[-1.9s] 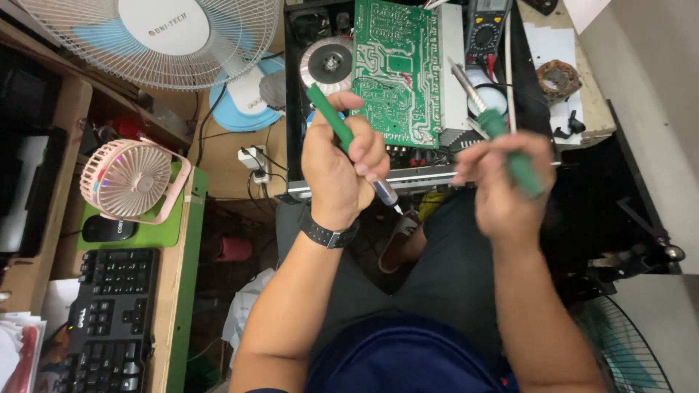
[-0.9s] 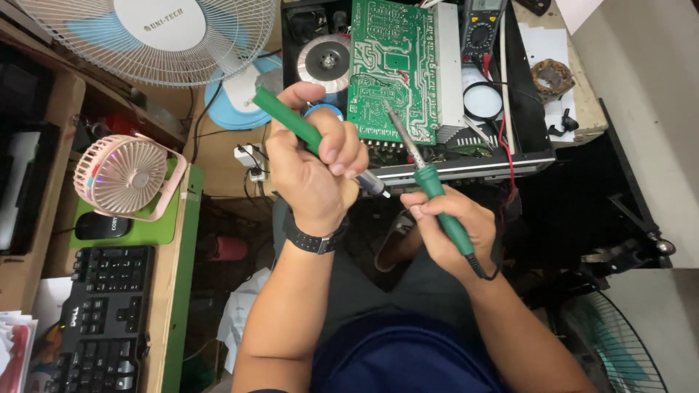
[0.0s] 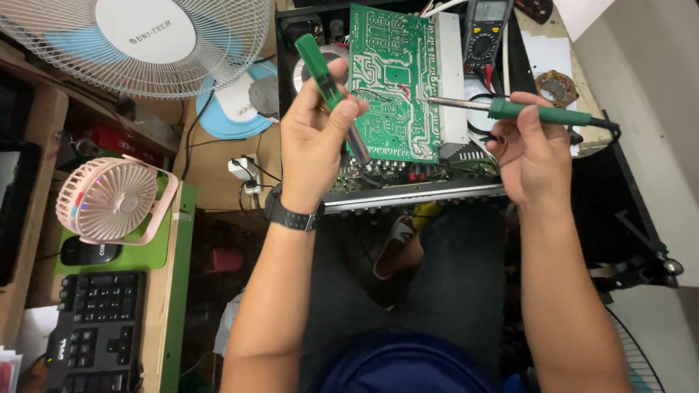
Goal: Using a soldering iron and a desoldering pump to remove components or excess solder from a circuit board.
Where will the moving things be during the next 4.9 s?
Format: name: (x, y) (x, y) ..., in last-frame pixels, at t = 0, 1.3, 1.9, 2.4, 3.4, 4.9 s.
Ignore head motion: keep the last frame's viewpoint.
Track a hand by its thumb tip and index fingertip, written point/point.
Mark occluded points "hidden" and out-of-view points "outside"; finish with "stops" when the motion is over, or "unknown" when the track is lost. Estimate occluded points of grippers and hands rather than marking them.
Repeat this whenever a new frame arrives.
green-handled soldering iron: (507, 109) (475, 118) (475, 116) (473, 117) (472, 117) (493, 115)
green and silver desoldering pump: (334, 100) (333, 70) (326, 100) (350, 129) (366, 124) (355, 164)
left hand: (354, 102)/(343, 63) (338, 74)/(334, 59) (334, 103)/(320, 83) (365, 136)/(351, 115) (382, 131)/(372, 110) (308, 117)/(359, 185)
right hand: (528, 105)/(515, 99) (489, 107)/(489, 112) (489, 106)/(490, 111) (487, 106)/(487, 113) (485, 107)/(485, 112) (515, 101)/(510, 111)

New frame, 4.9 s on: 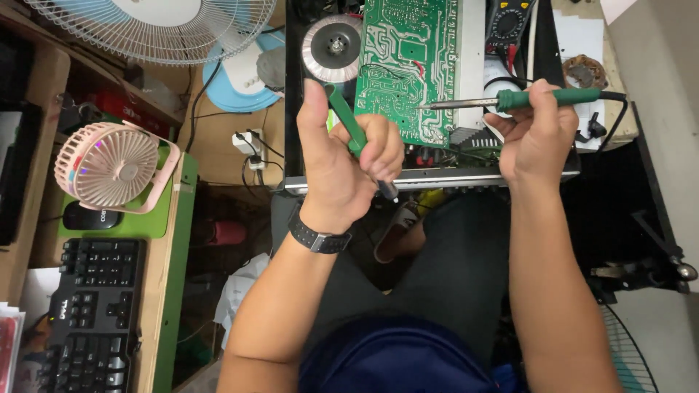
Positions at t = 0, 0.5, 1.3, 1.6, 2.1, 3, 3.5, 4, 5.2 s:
green-handled soldering iron: (513, 99) (510, 98) (497, 97) stops
green and silver desoldering pump: (359, 142) (357, 151) (323, 115) (315, 83) (333, 73) (330, 75) (351, 45) (387, 35) (387, 31)
left hand: (311, 86)/(363, 165) (344, 113)/(378, 125) (326, 107)/(317, 85) (329, 81)/(319, 55) (343, 77)/(337, 58) (337, 75)/(333, 62) (361, 54)/(358, 28) (392, 32)/(397, 9) (393, 25)/(397, 11)
right hand: (539, 84)/(532, 95) (535, 84)/(529, 93) (514, 81)/(517, 90) stops

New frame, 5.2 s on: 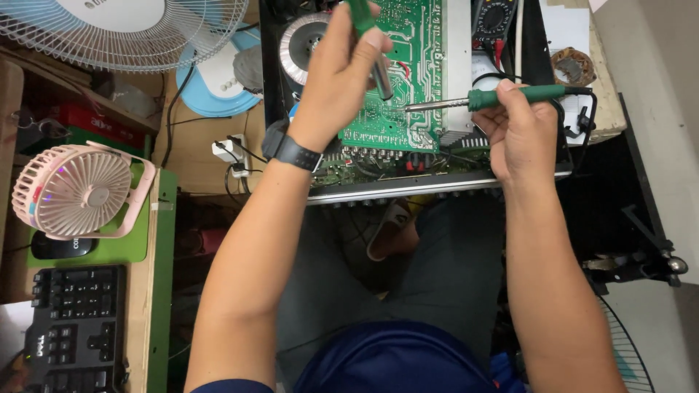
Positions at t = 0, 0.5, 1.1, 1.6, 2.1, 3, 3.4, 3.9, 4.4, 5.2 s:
green-handled soldering iron: (484, 99) (483, 98) (489, 101) (490, 100) (488, 56) (463, 56) stops
green and silver desoldering pump: (369, 37) (297, 75) (333, 158) (327, 157) (325, 108) (314, 126) (317, 131) (324, 130) (344, 133) (343, 132)
left hand: (375, 32)/(378, 15) (290, 64)/(295, 50) (283, 105)/(336, 182) (316, 130)/(336, 163) (333, 104)/(335, 72) (318, 126)/(322, 112) (323, 130)/(324, 117) (333, 129)/(330, 116) (360, 134)/(357, 115) (358, 134)/(354, 116)
right hand: (502, 83)/(502, 90) (502, 82)/(501, 91) (510, 82)/(505, 95) (511, 82)/(508, 94) (508, 28)/(503, 40) (475, 27)/(478, 41) stops

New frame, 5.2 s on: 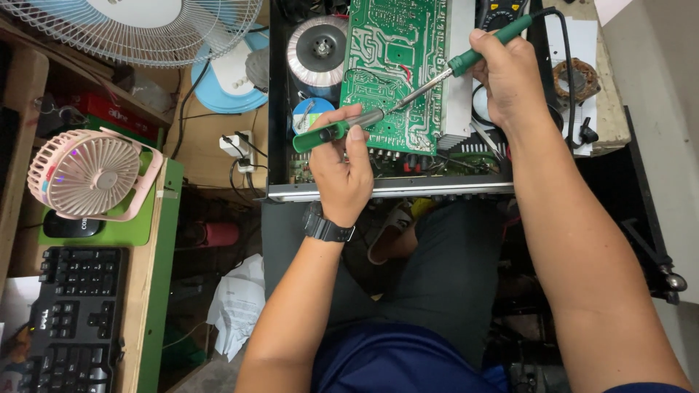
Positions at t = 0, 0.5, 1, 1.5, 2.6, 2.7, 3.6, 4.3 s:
green-handled soldering iron: (462, 62) (462, 62) (461, 63) (461, 63) (469, 61) (470, 62) (496, 112) (491, 123)
green and silver desoldering pump: (340, 129) (340, 129) (344, 129) (350, 131) (283, 112) (277, 112) (297, 165) (307, 178)
left hand: (354, 131)/(351, 114) (354, 131)/(353, 113) (359, 132)/(355, 114) (365, 135)/(361, 114) (283, 111)/(287, 102) (268, 111)/(276, 103) (228, 127)/(306, 182) (293, 148)/(315, 167)
right hand: (475, 34)/(479, 45) (475, 33)/(480, 45) (474, 34)/(480, 46) (474, 35)/(479, 45) (482, 32)/(484, 46) (485, 30)/(487, 45) (521, 86)/(519, 103) (517, 100)/(512, 116)

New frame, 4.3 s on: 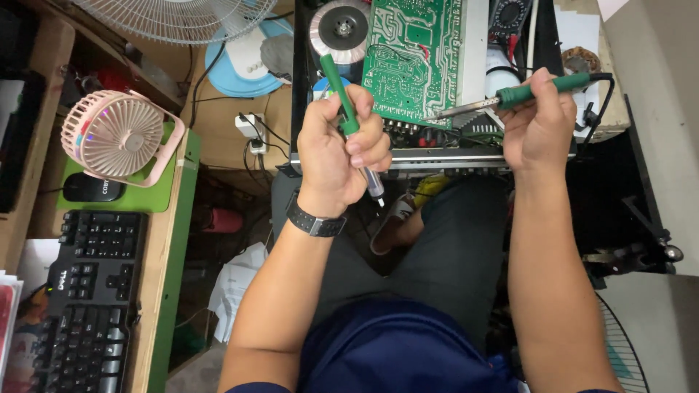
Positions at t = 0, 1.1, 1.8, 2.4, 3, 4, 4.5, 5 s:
green-handled soldering iron: (513, 96) (694, 46) (650, 58) (620, 63) stops
green and silver desoldering pump: (353, 129) (356, 118) (363, 110) (365, 115) (370, 122) (356, 121) (333, 88) (348, 83)
metal tweezers: (505, 117) (505, 117) (505, 117) (505, 117) hidden (504, 60) (439, 84) (430, 81)
left hand: (342, 98)/(362, 117) (371, 108)/(375, 94) (374, 96)/(378, 93) (364, 106)/(374, 88) (384, 113)/(385, 87) (377, 100)/(382, 90) (357, 75)/(359, 70) (372, 68)/(364, 57)
right hand: (540, 74)/(534, 90) outside (636, 46)/(644, 65) (556, 106)/(580, 98) (495, 110)/(498, 109) (496, 76)/(500, 66) (433, 88)/(443, 83) (438, 87)/(423, 72)

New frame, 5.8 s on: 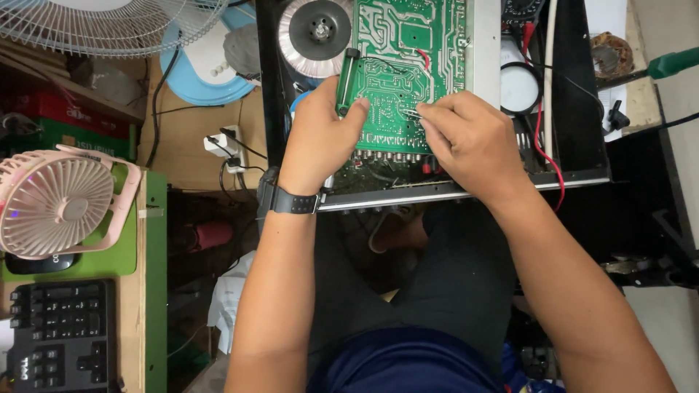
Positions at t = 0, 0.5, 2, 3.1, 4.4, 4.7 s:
green and silver desoldering pump: (342, 109) (342, 112) (342, 113) (343, 112) (306, 91) (315, 103)
metal tweezers: (415, 114) (414, 115) (413, 115) (414, 116) (430, 120) (431, 122)
left hand: (359, 103)/(360, 96) (363, 100)/(362, 97) (363, 101)/(365, 92) (364, 102)/(362, 99) (299, 69)/(312, 73) (308, 83)/(322, 80)

